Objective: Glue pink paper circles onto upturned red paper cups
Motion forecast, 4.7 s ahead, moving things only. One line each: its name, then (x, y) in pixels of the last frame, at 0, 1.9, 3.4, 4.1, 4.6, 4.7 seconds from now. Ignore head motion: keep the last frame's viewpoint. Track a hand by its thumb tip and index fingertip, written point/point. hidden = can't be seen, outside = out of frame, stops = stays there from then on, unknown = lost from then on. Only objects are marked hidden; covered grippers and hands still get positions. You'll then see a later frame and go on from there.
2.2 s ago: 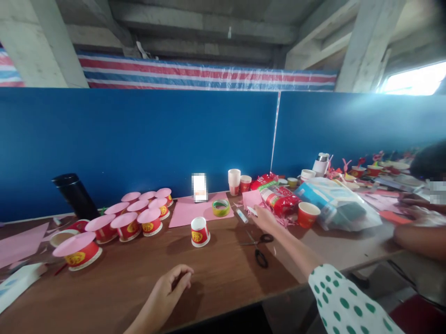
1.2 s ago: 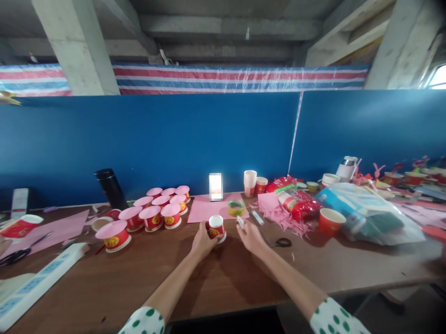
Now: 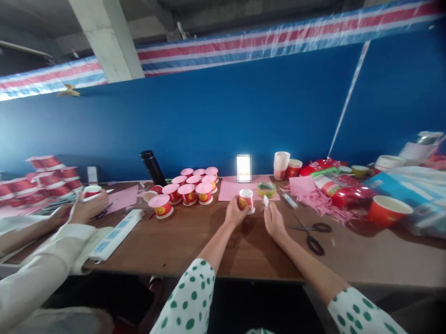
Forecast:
left hand: (250, 207)/(243, 198) (248, 203)/(243, 196) (241, 198)/(242, 196) stops
right hand: (267, 208)/(262, 204) (261, 201)/(260, 199) stops

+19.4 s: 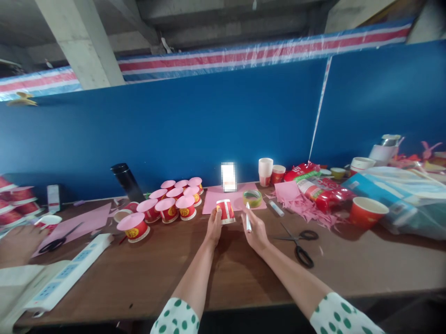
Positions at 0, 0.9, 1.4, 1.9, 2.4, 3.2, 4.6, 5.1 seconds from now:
right hand: (244, 217)/(239, 210) (243, 228)/(236, 220) (243, 229)/(236, 221) (243, 227)/(238, 220) (245, 227)/(240, 217) (245, 227)/(240, 218) (246, 216)/(242, 211) (241, 220)/(240, 222)

